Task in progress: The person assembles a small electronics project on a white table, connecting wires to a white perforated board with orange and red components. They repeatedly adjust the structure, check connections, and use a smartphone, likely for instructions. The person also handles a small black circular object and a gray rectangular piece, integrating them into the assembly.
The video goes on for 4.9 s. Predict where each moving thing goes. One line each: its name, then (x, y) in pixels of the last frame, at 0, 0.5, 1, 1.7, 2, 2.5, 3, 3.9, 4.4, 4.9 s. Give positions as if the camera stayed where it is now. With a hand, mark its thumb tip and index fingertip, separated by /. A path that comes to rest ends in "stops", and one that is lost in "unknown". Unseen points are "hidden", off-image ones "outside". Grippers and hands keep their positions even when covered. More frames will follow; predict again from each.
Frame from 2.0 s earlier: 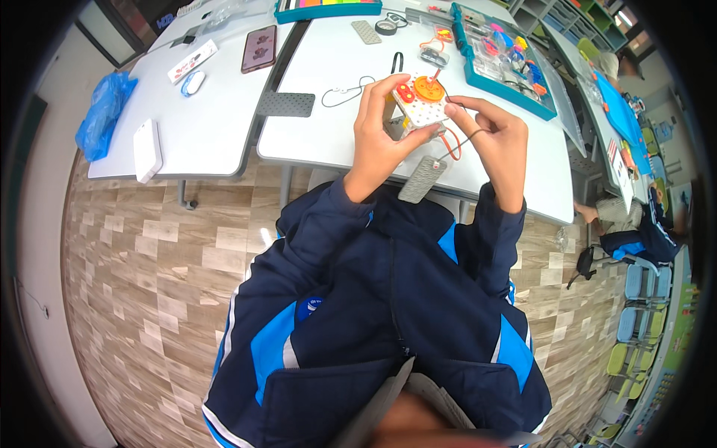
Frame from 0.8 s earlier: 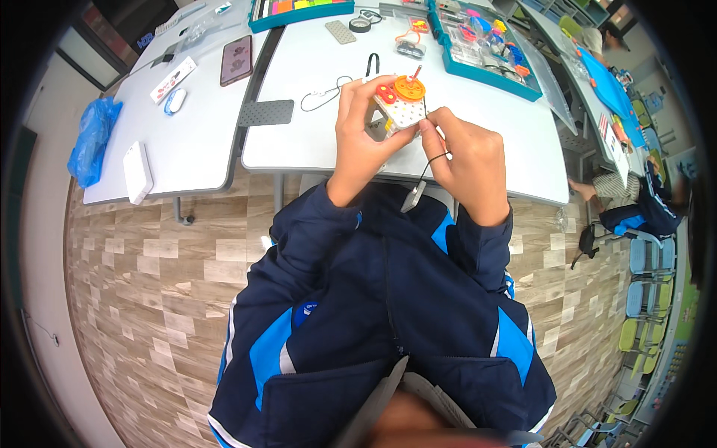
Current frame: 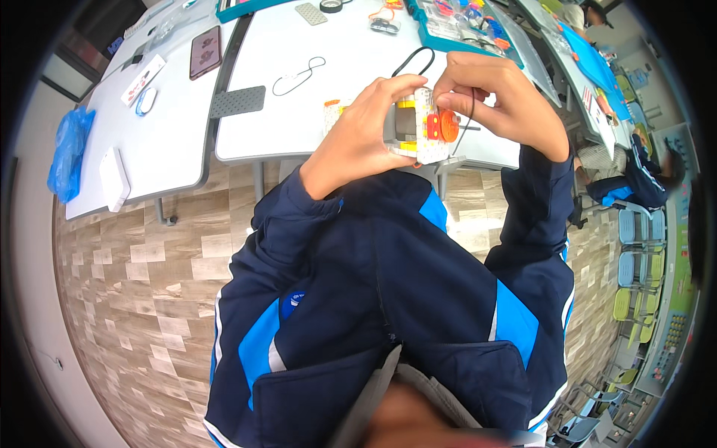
white perforated tower model with orange pulley: (412, 125) (398, 124) (401, 129) (395, 131) (405, 141) (393, 137) (389, 102) (404, 87) (412, 93) (406, 105)
light gray perforated plate on a cord: (448, 165) (409, 173) (419, 171) (411, 225) (407, 249) (462, 186) (434, 196) (374, 192) (366, 204) (382, 186)
left hand: (414, 158)/(421, 80) (405, 160)/(389, 77) (406, 162)/(391, 85) (412, 164)/(394, 87) (410, 173)/(408, 100) (402, 174)/(380, 90) (412, 128)/(363, 58) (430, 122)/(376, 90) (411, 119)/(364, 87) (424, 134)/(370, 81)
right hand: (440, 100)/(443, 92) (445, 102)/(447, 97) (459, 120)/(448, 106) (465, 163)/(453, 136) (466, 118)/(441, 108) (527, 104)/(469, 117) (461, 139)/(439, 135) (365, 118)/(373, 109) (377, 134)/(375, 128) (425, 160)/(427, 144)

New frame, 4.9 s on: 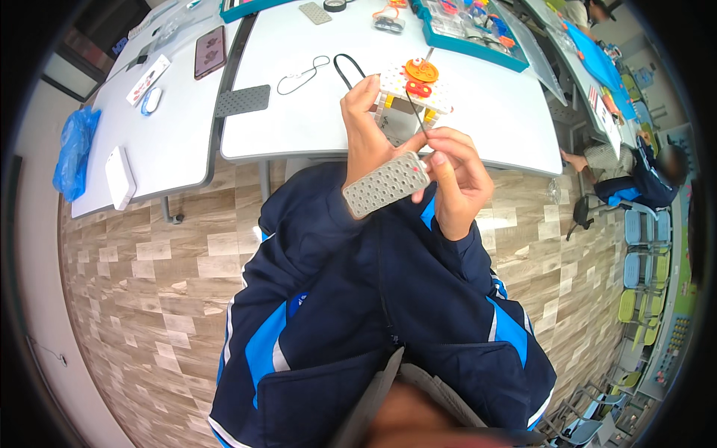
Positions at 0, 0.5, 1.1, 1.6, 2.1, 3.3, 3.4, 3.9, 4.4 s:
white perforated tower model with orange pulley: (410, 103) (395, 84) (395, 92) stops
light gray perforated plate on a cord: (385, 185) (364, 170) (400, 126) (382, 131) (385, 136) stops
left hand: (428, 133)/(373, 80) (421, 114)/(362, 66) (379, 139)/(364, 98) (373, 143)/(362, 113) (377, 152)/(371, 121) (381, 147)/(373, 123) (382, 146)/(373, 123) (387, 145)/(362, 110) (401, 151)/(356, 105)
right hand: (429, 159)/(430, 143) (393, 170)/(393, 138) (416, 137)/(417, 114) (401, 147)/(395, 128) (395, 163)/(396, 146) (404, 158)/(408, 145) (404, 156)/(410, 142) (402, 158)/(410, 140) (444, 118)/(449, 88)

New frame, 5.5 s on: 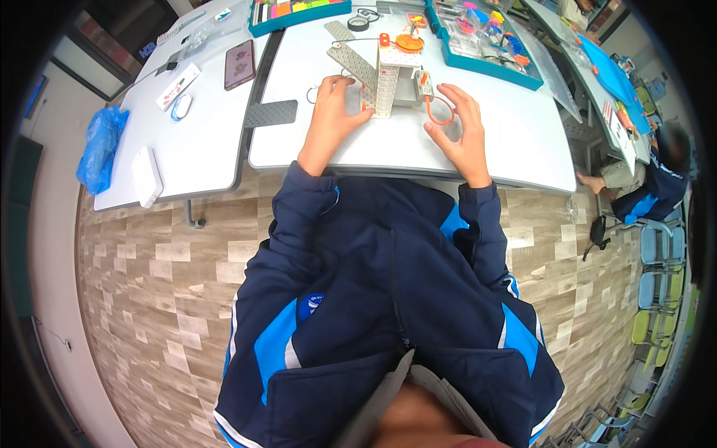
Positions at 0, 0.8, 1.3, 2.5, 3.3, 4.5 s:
white perforated tower model with orange pulley: (394, 78) (394, 77) (394, 77) (389, 76) (392, 43) (390, 39)
light gray perforated plate on a cord: (352, 63) (353, 72) (353, 72) (345, 75) (349, 35) (351, 36)
left hand: (369, 110)/(352, 82) (357, 135)/(349, 122) (356, 160)/(350, 146) (365, 121)/(349, 89) (366, 84)/(359, 51) (265, 28)/(254, 20)
right hand: (427, 124)/(440, 88) (461, 112)/(461, 103) (485, 109)/(476, 114) (410, 100)/(413, 56) (432, 27)/(414, 38) (464, 27)/(450, 34)

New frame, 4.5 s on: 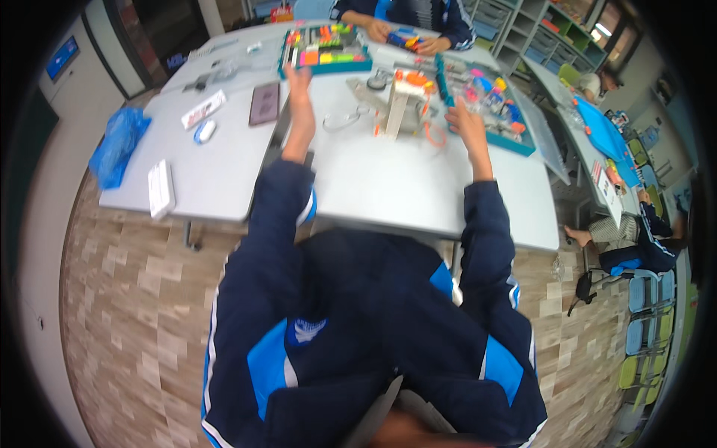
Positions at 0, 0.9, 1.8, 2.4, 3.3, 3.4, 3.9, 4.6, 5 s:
left hand: (297, 76)/(287, 65) (439, 441)/(600, 328) (270, 320)/(292, 226) (194, 296)/(117, 345) (406, 281)/(438, 269) (395, 285)/(431, 268) (277, 68)/(281, 66) (266, 110)/(267, 92) (262, 114)/(264, 96)
right hand: (469, 97)/(456, 102) (553, 411)/(597, 349) (622, 262)/(618, 233) (643, 252)/(616, 281) (457, 271)/(429, 241) (462, 272)/(420, 243) (434, 237)/(397, 205) (434, 189)/(403, 194) (422, 186)/(393, 190)

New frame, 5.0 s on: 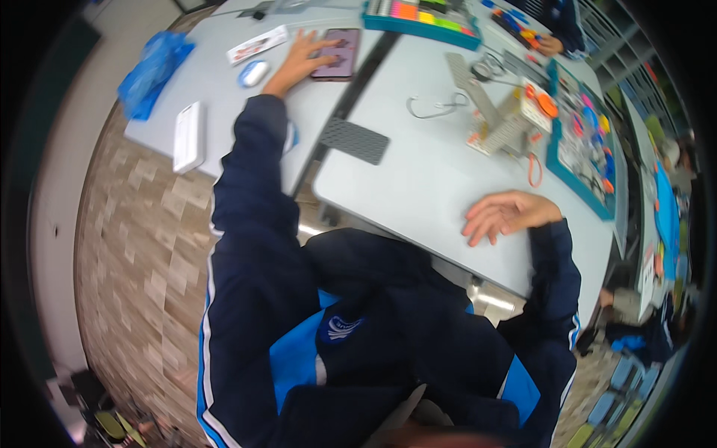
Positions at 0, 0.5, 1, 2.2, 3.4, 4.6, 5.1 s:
white perforated tower model with orange pulley: (514, 120) (514, 120) (514, 120) (514, 120) (514, 120) (513, 143) (508, 161)
light gray perforated plate on a cord: (484, 105) (484, 105) (484, 105) (484, 105) (484, 105) (480, 120) (487, 149)
dark gray perforated plate: (355, 140) (355, 140) (355, 140) (355, 140) (380, 193) (534, 99) (503, 98)
left hand: (331, 61)/(337, 41) (323, 54)/(330, 36) (329, 58)/(334, 43) (317, 48)/(325, 38) (317, 35)/(315, 24) (463, 167)/(478, 120) (428, 129)/(437, 103)
right hand: (502, 235)/(466, 218) (494, 235)/(462, 215) (499, 236)/(465, 215) (493, 232)/(462, 212) (387, 213)/(379, 184) (519, 109)/(526, 95) (513, 123)/(517, 114)

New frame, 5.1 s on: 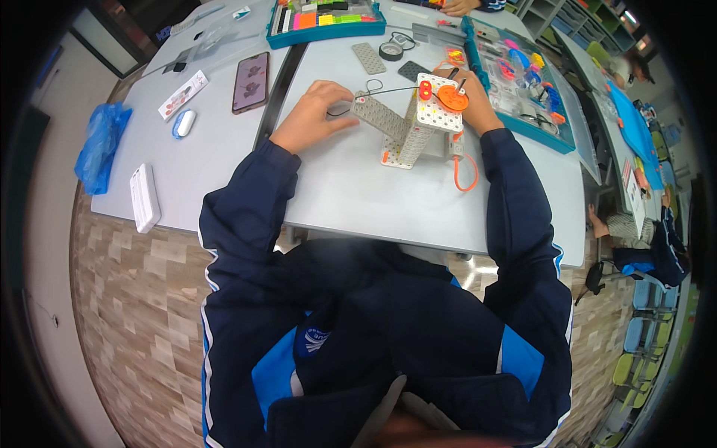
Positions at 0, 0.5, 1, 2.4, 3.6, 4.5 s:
black cord with white ends: (342, 108) (325, 83) (351, 203) (333, 150) (347, 147) (323, 301)
small clear box of black rings: hidden (467, 84) (463, 82) (409, 214) stops
left hand: (351, 124)/(353, 97) (305, 71)/(307, 70) (306, 114)/(322, 114) (403, 231)/(405, 195) (332, 151)/(325, 138) (309, 305)/(306, 292)
right hand: (437, 90)/(439, 80) (480, 57)/(480, 45) (471, 90)/(464, 69) (418, 231)/(418, 200) (428, 192)/(432, 185) (353, 315)/(337, 281)

